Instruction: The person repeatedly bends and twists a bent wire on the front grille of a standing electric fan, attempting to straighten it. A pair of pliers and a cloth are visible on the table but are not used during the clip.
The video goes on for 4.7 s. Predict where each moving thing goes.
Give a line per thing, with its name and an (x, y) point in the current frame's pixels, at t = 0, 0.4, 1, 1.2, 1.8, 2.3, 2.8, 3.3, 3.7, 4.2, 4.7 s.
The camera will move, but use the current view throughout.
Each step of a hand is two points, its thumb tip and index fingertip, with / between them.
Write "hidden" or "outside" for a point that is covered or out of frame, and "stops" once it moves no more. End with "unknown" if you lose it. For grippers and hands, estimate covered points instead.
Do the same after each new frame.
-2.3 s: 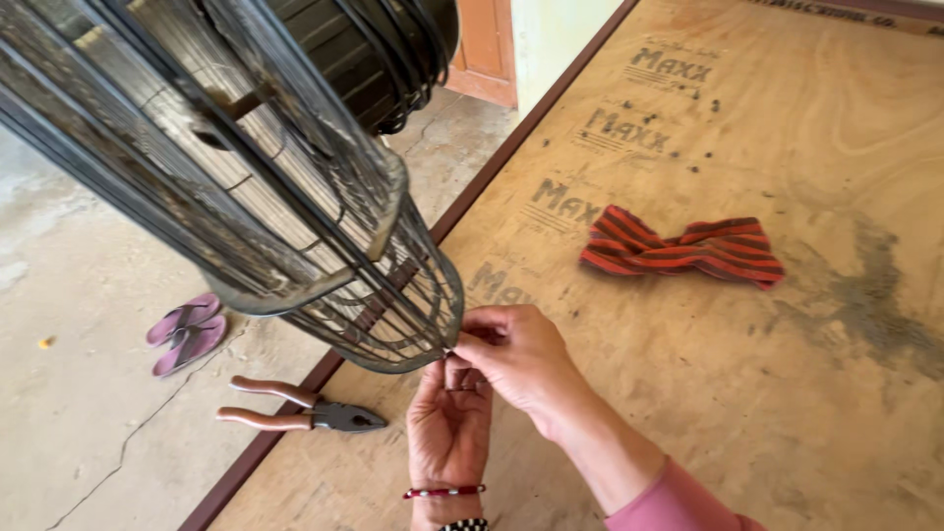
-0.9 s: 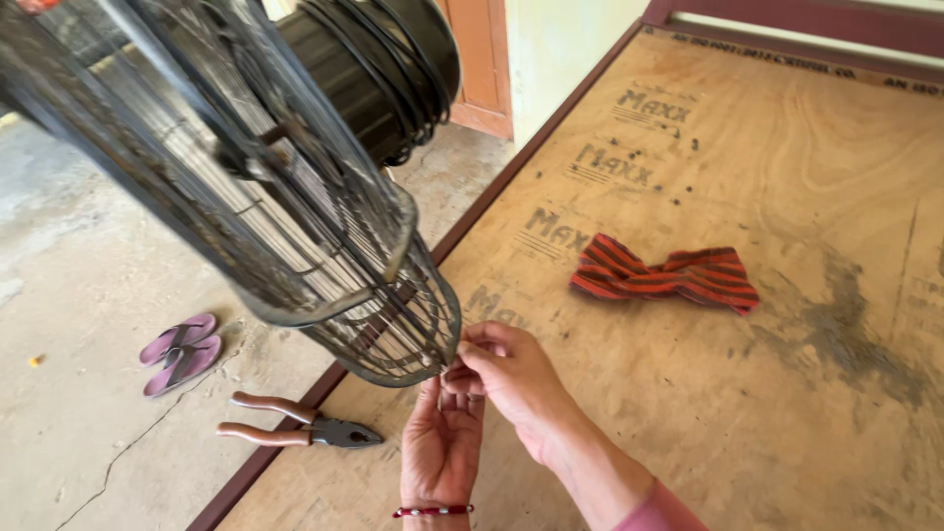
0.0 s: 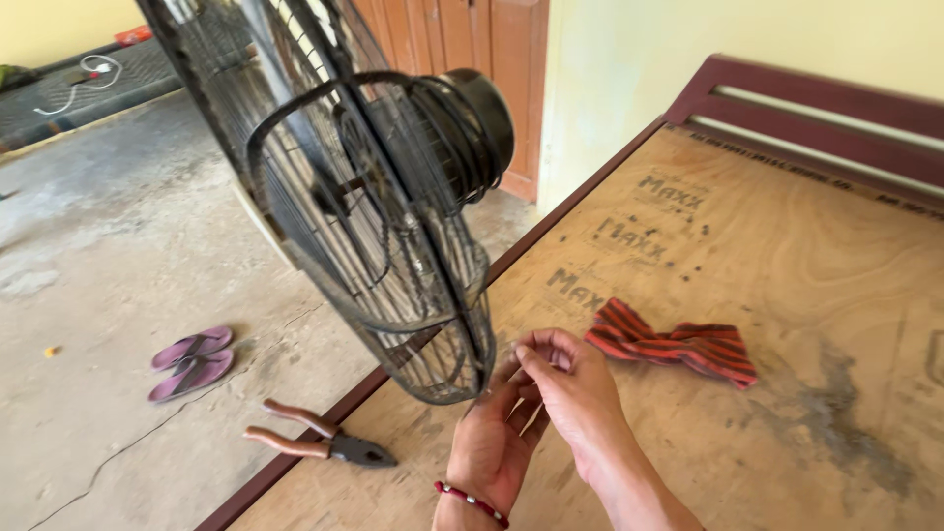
black standing electric fan: (369, 184) (369, 184) (350, 203) (345, 197) (332, 178) (315, 138) (297, 124) (312, 114) (324, 125) (316, 121) (313, 118)
small metal screw: (555, 305) (604, 239) hidden hidden hidden hidden hidden hidden hidden hidden hidden
left hand: (510, 384)/(522, 358) (606, 262)/(604, 230) outside outside outside (384, 5)/outside (372, 7)/outside (359, 15)/outside (355, 21)/outside (293, 15)/outside (291, 27)/outside
right hand: (519, 348)/(516, 350) (621, 222)/(607, 210) (313, 127)/outside (319, 138)/(362, 14) (326, 142)/(388, 0) (334, 132)/(389, 18) (368, 171)/(404, 28) (446, 88)/(438, 75) (424, 103)/(422, 69) (310, 81)/(361, 47) (273, 54)/(322, 33)

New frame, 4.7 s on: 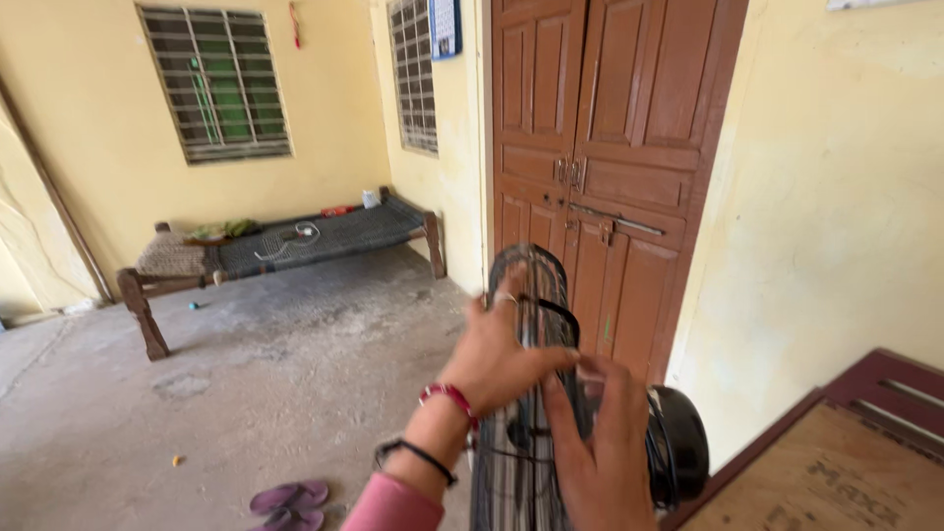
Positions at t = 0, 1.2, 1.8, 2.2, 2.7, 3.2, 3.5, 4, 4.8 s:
black standing electric fan: (553, 420) (548, 442) (549, 437) (559, 432) (571, 446) (550, 454) stops
left hand: (568, 364)/(508, 269) (554, 324)/(507, 266) (554, 329)/(498, 270) (560, 320)/(502, 269) (600, 336)/(528, 283) (649, 389)/(600, 308) (701, 395)/(693, 381) (941, 515)/(935, 510) outside
right hand: (552, 385)/(584, 364) (549, 444)/(580, 372) outside/(571, 391) outside/(592, 378) outside/(647, 389) outside/(677, 427) outside/(746, 486) outside/(919, 493) outside

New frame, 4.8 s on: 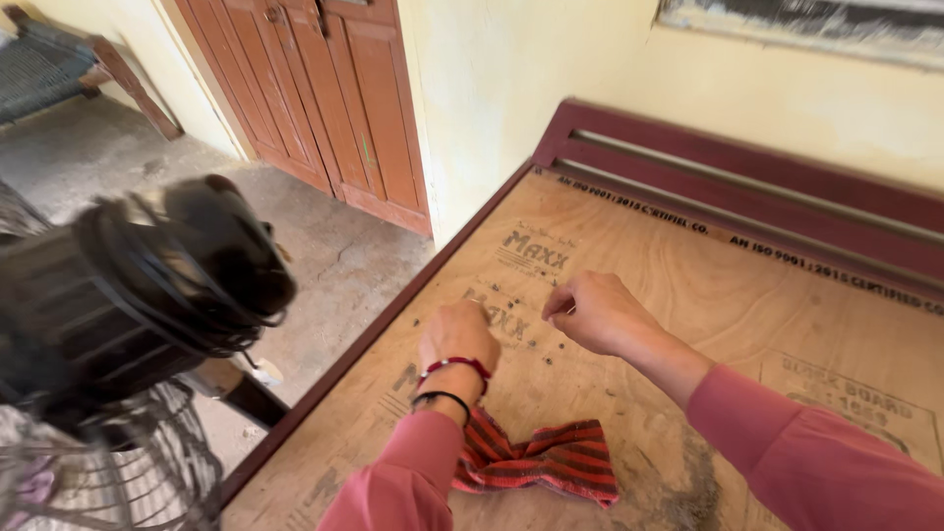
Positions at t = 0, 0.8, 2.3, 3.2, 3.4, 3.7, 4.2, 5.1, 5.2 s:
black standing electric fan: (74, 347) (74, 347) (74, 347) (74, 347) (74, 347) (114, 301) (101, 305) (95, 310) (80, 313)
left hand: (477, 331)/(485, 324) (468, 314)/(474, 315) (434, 403)/(436, 396) outside outside outside outside outside outside
right hand: (558, 318)/(548, 313) (557, 361)/(551, 364) (479, 445)/(477, 429) outside outside outside outside outside outside

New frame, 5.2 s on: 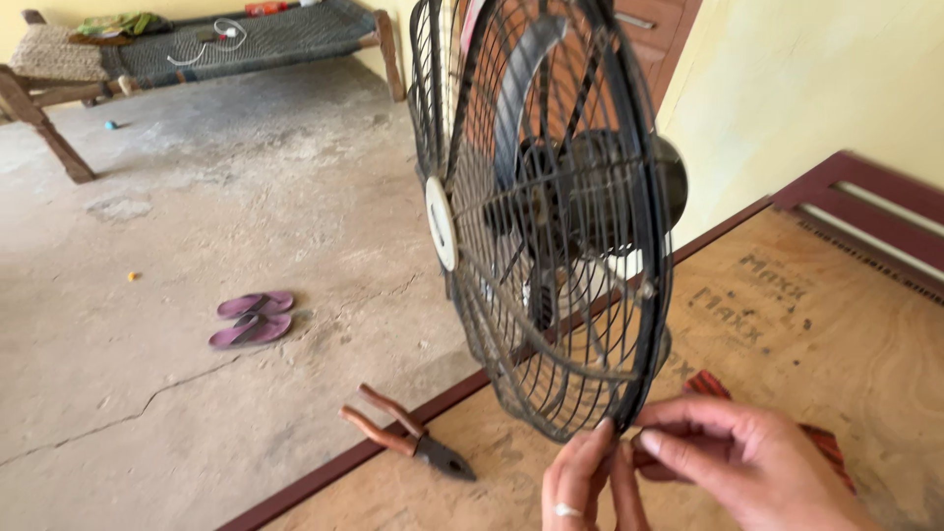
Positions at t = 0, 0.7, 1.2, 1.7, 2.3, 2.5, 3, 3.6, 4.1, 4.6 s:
black standing electric fan: (549, 204) (560, 213) (559, 204) (566, 204) (575, 229) (583, 231) (571, 222) (590, 218) (589, 213) (590, 223)
small metal screw: (630, 434) (637, 431) (635, 431) (632, 430) (628, 433) (627, 430) (612, 421) hidden hidden hidden
left hand: (623, 449)/(605, 432) (635, 441)/(616, 416) (627, 446)/(597, 427) (623, 444)/(585, 436) (624, 448)/(599, 434) (640, 450)/(622, 449) (625, 429)/(590, 441) (640, 405)/(594, 422) (628, 405)/(581, 424) (639, 402)/(594, 422)
right hand: (659, 446)/(647, 429) (671, 440)/(664, 425) (697, 469)/(695, 442) (658, 446)/(651, 424) (652, 454)/(646, 428) (652, 451)/(644, 421) (631, 443)/(617, 423) (618, 442)/(607, 426) (622, 459)/(616, 431) (641, 424)/(608, 421)

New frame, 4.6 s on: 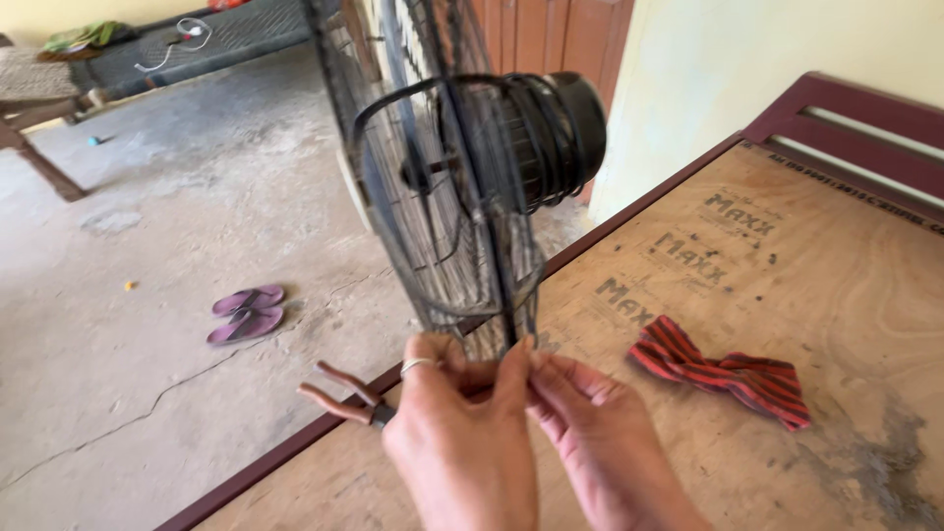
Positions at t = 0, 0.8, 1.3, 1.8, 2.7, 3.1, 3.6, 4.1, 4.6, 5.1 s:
black standing electric fan: (457, 170) (444, 175) (445, 178) (445, 179) (427, 172) (434, 173) (434, 167) (442, 152) (458, 155) (457, 150)
left hand: (514, 340)/(466, 363) (514, 343)/(462, 366) (512, 355)/(466, 359) (487, 367)/(466, 368) (445, 370)/(427, 376) (505, 383)/(519, 367) (494, 352)/(508, 351) (514, 374)/(518, 364) (514, 363)/(534, 352) (491, 346)/(512, 345)
right hand: (541, 364)/(518, 365) (550, 370)/(532, 365) (552, 364)/(529, 361) (531, 383)/(541, 353) (501, 379)/(517, 343) (514, 378)/(526, 342) (507, 384)/(526, 354) (519, 384)/(534, 359) (529, 373)/(541, 348) (604, 315)/(590, 309)

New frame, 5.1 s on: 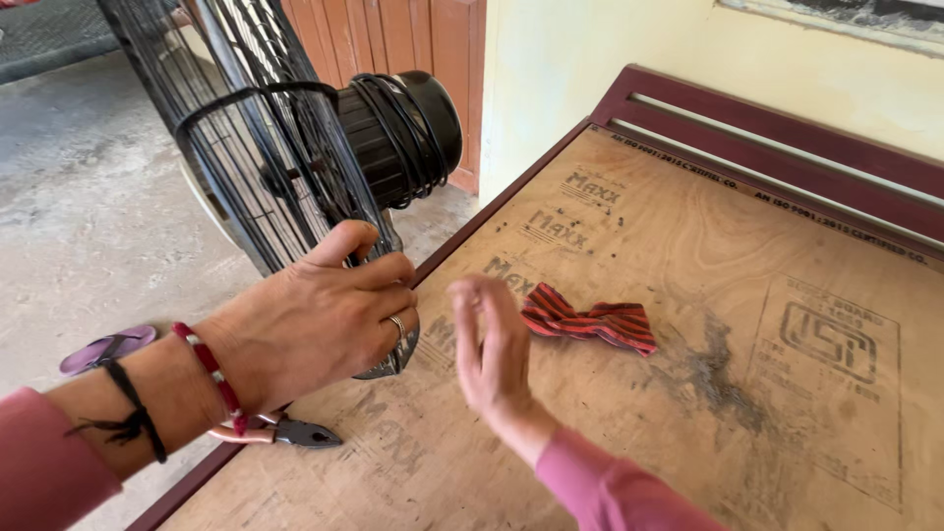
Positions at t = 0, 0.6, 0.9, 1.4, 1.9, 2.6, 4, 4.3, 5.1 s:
left hand: (355, 337)/(376, 332) (372, 341)/(370, 343) (377, 350)/(354, 361) (390, 336)/(372, 348) (416, 358)/(409, 361) (412, 348)/(406, 356) (375, 330)/(349, 353) (385, 337)/(382, 342) (388, 353)/(399, 340)
right hand: (460, 291)/(450, 288) (468, 314)/(490, 265) (464, 311)/(491, 261) (465, 296)/(491, 251) (467, 262)/(493, 219) (498, 265)/(497, 247) (497, 266)/(492, 258) (474, 259)/(470, 255) (414, 358)/(419, 345)

